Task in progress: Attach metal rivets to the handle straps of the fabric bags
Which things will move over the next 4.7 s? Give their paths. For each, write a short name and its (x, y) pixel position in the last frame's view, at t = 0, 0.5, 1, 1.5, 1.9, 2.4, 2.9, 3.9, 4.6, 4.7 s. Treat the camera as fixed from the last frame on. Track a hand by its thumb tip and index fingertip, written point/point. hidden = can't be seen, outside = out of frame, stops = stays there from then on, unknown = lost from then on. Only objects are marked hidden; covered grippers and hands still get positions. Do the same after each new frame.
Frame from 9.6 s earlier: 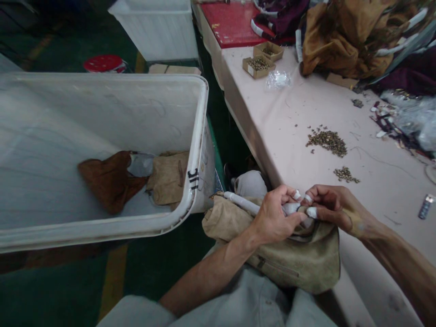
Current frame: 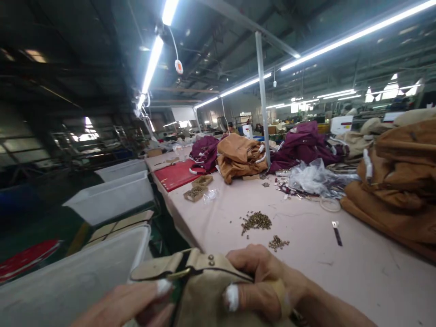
beige fabric bag: (208, 295) (212, 326) outside outside outside outside outside outside outside outside

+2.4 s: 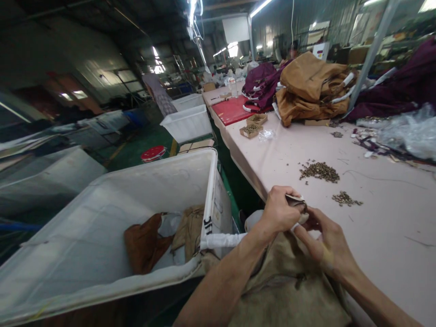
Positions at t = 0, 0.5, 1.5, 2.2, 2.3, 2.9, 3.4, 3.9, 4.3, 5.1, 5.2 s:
beige fabric bag: (286, 286) (288, 286) (288, 283) (298, 290) (299, 288) (291, 273) (284, 262) (249, 258) (238, 260) (272, 285) (271, 279)
small brass rivet: hidden hidden hidden hidden hidden hidden hidden hidden hidden (302, 186) (288, 204)
left hand: (303, 209)/(303, 204) (298, 211)/(298, 209) (281, 211)/(287, 209) (303, 230)/(299, 227) (301, 234)/(301, 231) (302, 223)/(299, 233) (298, 220)/(298, 226) (288, 229)/(291, 235) (286, 232)/(288, 235) (280, 229)/(282, 228) (278, 226)/(281, 225)
right hand: (296, 227)/(298, 213) (298, 226)/(295, 223) (303, 229)/(295, 227) (305, 230)/(299, 227) (305, 226)/(304, 230) (312, 209)/(307, 210) (344, 192)/(345, 191) (302, 182)/(304, 181) (302, 186)/(303, 186) (303, 190)/(302, 190) (295, 206)/(289, 203)

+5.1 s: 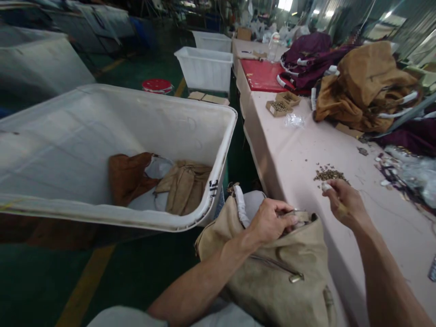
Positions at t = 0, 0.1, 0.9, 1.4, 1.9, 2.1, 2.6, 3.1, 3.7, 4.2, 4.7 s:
beige fabric bag: (276, 265) (276, 260) (282, 262) (282, 268) (282, 275) (283, 277) (287, 278) (286, 274) stops
small brass rivet: (324, 184) (315, 198) (302, 211) hidden hidden hidden hidden hidden hidden hidden hidden
left hand: (302, 219)/(299, 217) (300, 215)/(298, 214) (301, 216)/(301, 216) (294, 225)/(291, 223) (295, 226)/(290, 224) (296, 227)/(291, 226) (299, 229)/(297, 230) (298, 229)/(297, 227) (296, 226)/(294, 221) (298, 229)/(296, 224) (294, 227)/(293, 224)
right hand: (325, 189)/(322, 188) (323, 202)/(316, 197) (311, 217)/(306, 215) (308, 220)/(305, 220) (308, 222)/(305, 220) (306, 223)/(306, 221) (309, 227)/(308, 220) (309, 227)/(309, 221) (307, 224)/(307, 220) (306, 228)/(306, 223) (304, 226)/(306, 224)

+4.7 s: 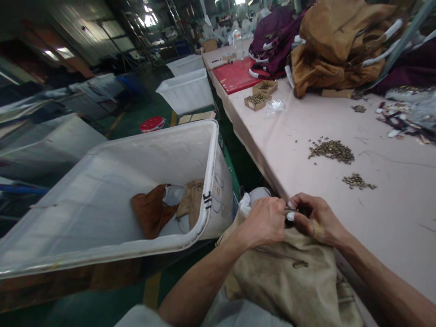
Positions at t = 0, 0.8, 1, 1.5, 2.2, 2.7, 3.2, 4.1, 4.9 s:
beige fabric bag: (283, 268) (285, 274) (287, 277) (251, 243) (282, 273) (286, 273) (287, 281) (285, 277) (284, 265)
left hand: (283, 219)/(283, 216) (286, 216)/(280, 213) (285, 217)/(281, 214) (278, 227)/(278, 216) (283, 222)/(283, 217) (286, 223)/(287, 219) (283, 228)/(281, 226) (285, 220)/(282, 222) (293, 213)/(291, 213)
right hand: (292, 216)/(295, 213) (292, 220)/(293, 219) (293, 220)/(294, 220) (285, 223)/(286, 220) (291, 226)/(290, 226) (295, 222)/(298, 230) (290, 230)/(299, 239) (298, 221)/(291, 212) (305, 220)/(291, 206)

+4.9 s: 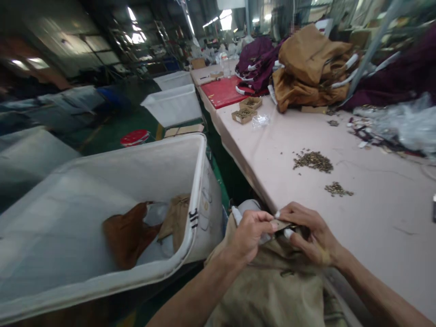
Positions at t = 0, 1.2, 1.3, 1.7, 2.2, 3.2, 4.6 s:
beige fabric bag: (276, 286) (282, 286) (282, 294) (277, 292) (273, 294) (278, 300) (275, 300)
small brass rivet cap: hidden (355, 194) (355, 196) (323, 204) hidden hidden hidden
left hand: (282, 228)/(280, 229) (290, 233)/(290, 231) (289, 238)/(290, 234) (289, 235)/(289, 231) (287, 238)/(287, 229) (294, 247)/(289, 231) (285, 237)/(284, 227)
right hand: (294, 235)/(280, 221) (357, 199)/(360, 200) (358, 201)/(360, 201) (329, 214)/(330, 210) (299, 238)/(294, 238) (303, 245)/(297, 236) (295, 240)/(301, 239)

